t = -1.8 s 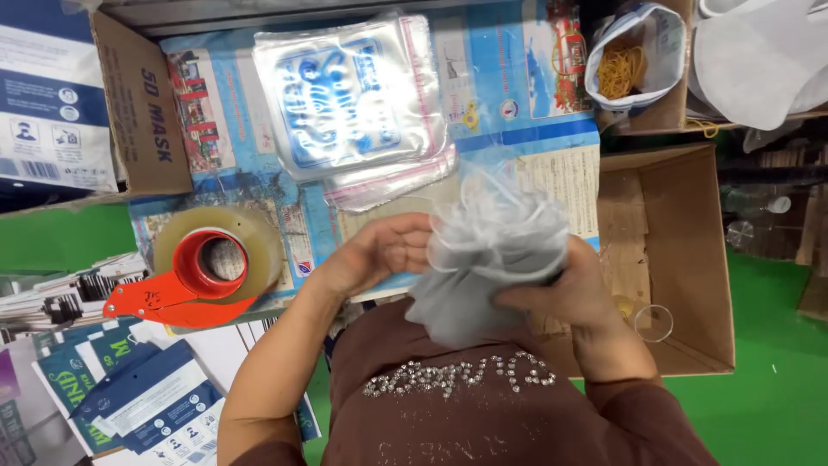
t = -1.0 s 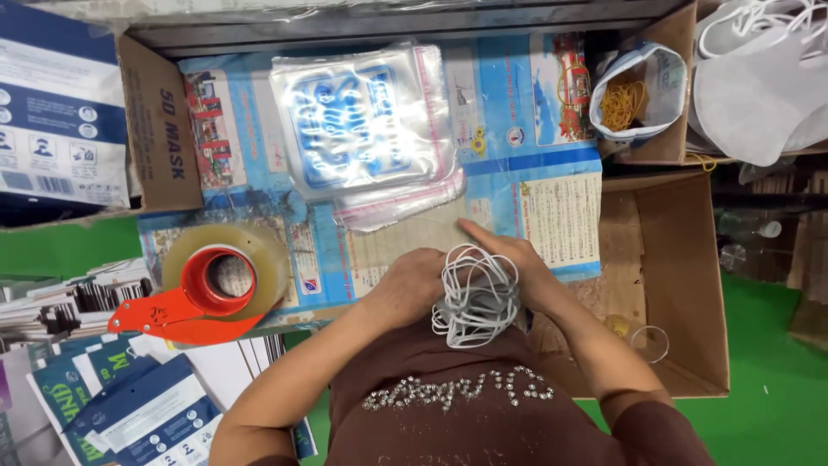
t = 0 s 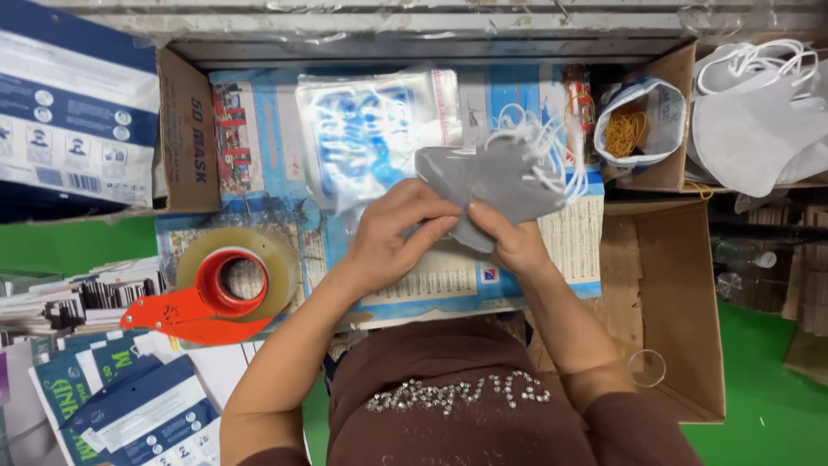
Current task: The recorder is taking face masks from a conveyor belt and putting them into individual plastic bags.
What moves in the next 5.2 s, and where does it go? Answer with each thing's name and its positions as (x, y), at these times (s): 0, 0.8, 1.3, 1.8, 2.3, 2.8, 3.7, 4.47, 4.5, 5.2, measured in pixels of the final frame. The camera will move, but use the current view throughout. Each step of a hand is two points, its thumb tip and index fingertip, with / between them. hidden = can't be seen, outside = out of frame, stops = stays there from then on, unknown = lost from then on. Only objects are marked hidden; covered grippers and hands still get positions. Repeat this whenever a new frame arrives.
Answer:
stack of gray face masks: (498, 184) (485, 278) (473, 283) (476, 269) (476, 305) (485, 289) (502, 286) (516, 319) (511, 324) (498, 302)
clear plastic bag: (420, 201) (468, 300) (473, 285) (479, 259) (472, 289) (485, 276) (504, 272) (510, 309) (505, 314) (491, 298)
left hand: (446, 224)/(451, 209) (477, 300)/(463, 250) (485, 273)/(478, 257) (463, 259)/(456, 264) (472, 274)/(474, 213) (469, 268)/(468, 200) (488, 251)/(500, 230) (491, 273)/(507, 258) (485, 272)/(503, 258) (441, 279)/(428, 270)
right hand: (478, 212)/(476, 187) (514, 297)/(499, 266) (495, 259)/(495, 248) (588, 249)/(582, 228) (492, 232)/(495, 218) (662, 208)/(653, 209) (600, 299)/(620, 278) (545, 285)/(537, 269) (539, 284)/(532, 273) (551, 253)/(555, 234)

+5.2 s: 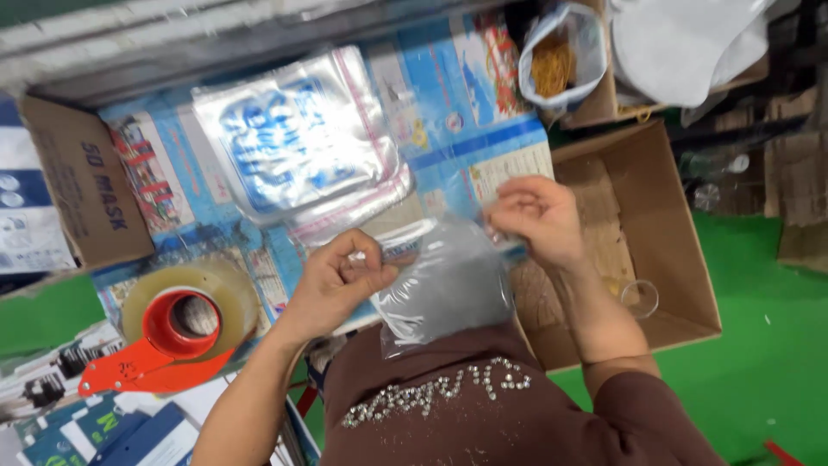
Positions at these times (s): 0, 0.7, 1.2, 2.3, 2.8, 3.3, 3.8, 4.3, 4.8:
stack of gray face masks: (449, 285) outside outside outside hidden hidden hidden hidden hidden
clear plastic bag: (442, 282) outside outside outside hidden hidden hidden hidden hidden
stack of gray face masks: hidden outside outside outside (362, 195) (543, 186) (405, 281) (407, 288) (413, 98)
left hand: (388, 275)/(373, 269) (448, 241)/(451, 233) (443, 241)/(447, 236) (442, 239)/(446, 231) (367, 212)/(355, 191) (233, 250)/(351, 234) (400, 288)/(395, 252) (401, 276)/(409, 249) (318, 131)/(298, 105)
right hand: (499, 219)/(498, 198) outside outside outside (389, 232)/(371, 170) (410, 270)/(403, 225) (410, 258)/(396, 221) (413, 264)/(399, 218) (411, 120)/(398, 114)

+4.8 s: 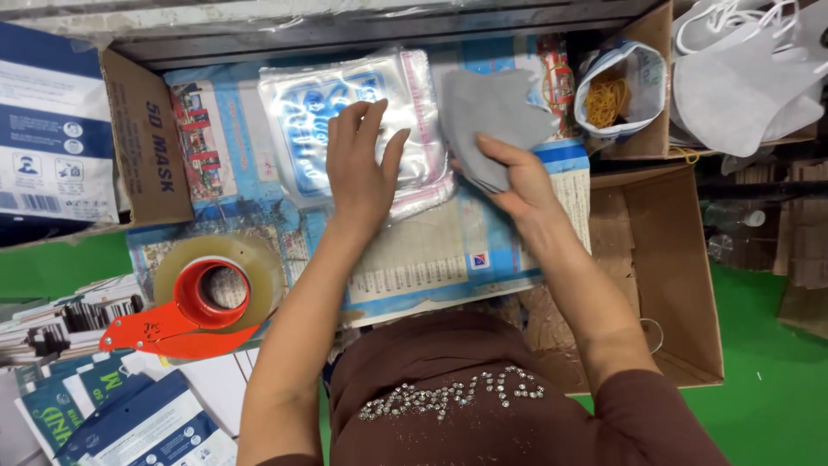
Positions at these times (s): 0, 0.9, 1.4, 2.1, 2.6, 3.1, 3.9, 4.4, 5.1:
stack of gray face masks: (492, 119) (471, 170) (464, 284) (454, 274) (463, 311) (476, 257) (498, 319) (474, 280) outside
clear plastic bag: (356, 129) (397, 199) (408, 281) (468, 262) (465, 281) (471, 239) (490, 312) (470, 270) outside
left hand: (401, 138)/(388, 111) (427, 213)/(429, 195) (474, 293)/(468, 260) (454, 260)/(452, 240) (462, 264)/(455, 189) (447, 236)/(456, 203) (439, 264)/(462, 247) (413, 267)/(410, 257) (309, 199)/(309, 183)
right hand: (485, 140)/(470, 131) (465, 197)/(458, 169) (461, 284)/(451, 242) (542, 230)/(549, 224) (468, 211)/(466, 185) outside/(814, 314) (533, 254)/(525, 248) (521, 217)/(527, 182) outside

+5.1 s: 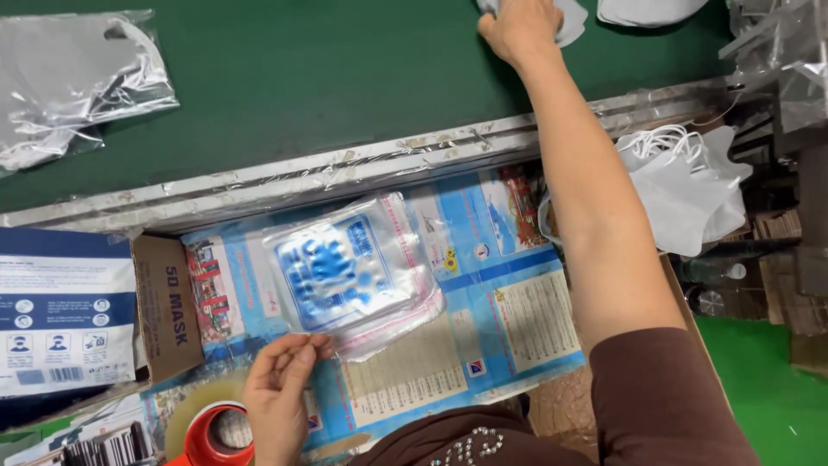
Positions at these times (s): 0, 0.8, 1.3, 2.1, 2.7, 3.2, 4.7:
stack of gray face masks: (537, 18) (417, 384) (437, 397) (423, 394) (415, 394) (451, 446) (440, 316)
left hand: (305, 352)/(304, 337) (424, 421)/(382, 342) (424, 445)/(424, 387) (420, 413)/(416, 387) (410, 405)/(413, 385) (421, 430)/(439, 391) (408, 381)/(407, 366)
right hand: (490, 26)/(507, 1) (426, 399)/(424, 338) (453, 427)/(452, 356) (459, 359)/(459, 368) (424, 387)/(430, 371) (443, 410)/(430, 367) (430, 342)/(436, 292)

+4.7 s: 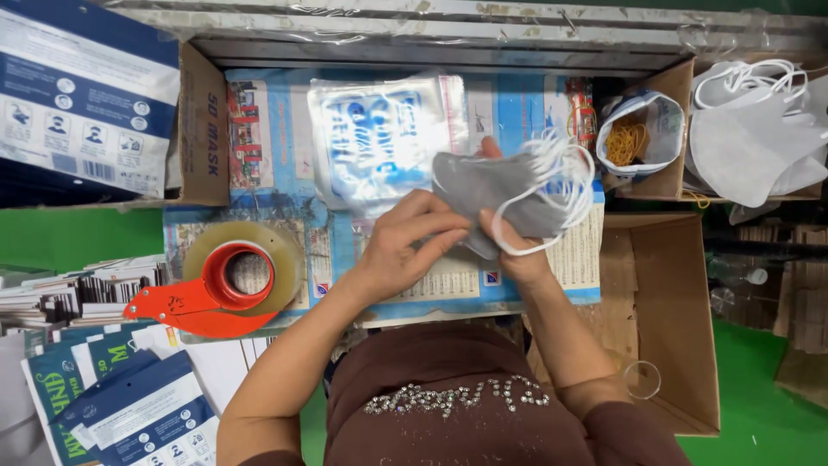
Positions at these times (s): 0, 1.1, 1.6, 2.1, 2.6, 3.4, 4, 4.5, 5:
stack of gray face masks: (498, 192) (470, 293) (470, 310) (472, 293) (481, 296) (486, 341) (424, 205) outside hidden
clear plastic bag: (420, 207) (473, 289) (470, 291) (472, 280) (479, 283) (483, 337) (417, 206) outside hidden
stack of gray face masks: hidden hidden hidden hidden hidden hidden hidden outside (440, 186)
left hand: (460, 238)/(464, 222) (486, 292)/(473, 270) (475, 284)/(480, 225) (460, 264)/(460, 217) (464, 253)/(482, 239) (421, 301)/(443, 307) (353, 197)/(343, 184) (339, 206)/(338, 190) (444, 204)/(439, 174)
right hand: (483, 215)/(499, 168) (474, 287)/(470, 272) (485, 250)/(490, 235) (598, 230)/(585, 205) (606, 315)/(606, 320) (538, 287)/(534, 289) (587, 143)/(596, 111) outside (491, 205)/(485, 154)

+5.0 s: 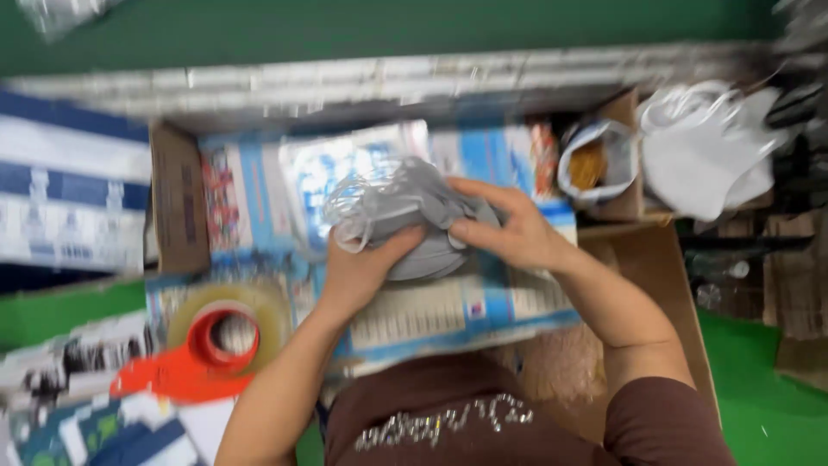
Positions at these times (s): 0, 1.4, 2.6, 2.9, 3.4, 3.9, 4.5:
stack of gray face masks: (411, 220) (433, 341) (447, 349) (485, 283) (450, 182) (475, 275) (440, 323)
clear plastic bag: hidden hidden hidden hidden (347, 189) (396, 284) (436, 344)
left hand: (416, 237)/(410, 209) (428, 335)/(431, 293) (434, 333)/(439, 307) (414, 277)/(415, 261) (375, 181)/(373, 178) (405, 281)/(385, 235) (431, 338)/(417, 318)
right hand: (461, 233)/(451, 186) (436, 325)/(434, 295) (443, 329)/(428, 281) (456, 286)/(447, 257) (434, 211)/(443, 178) (441, 285)/(442, 260) (462, 337)/(449, 308)

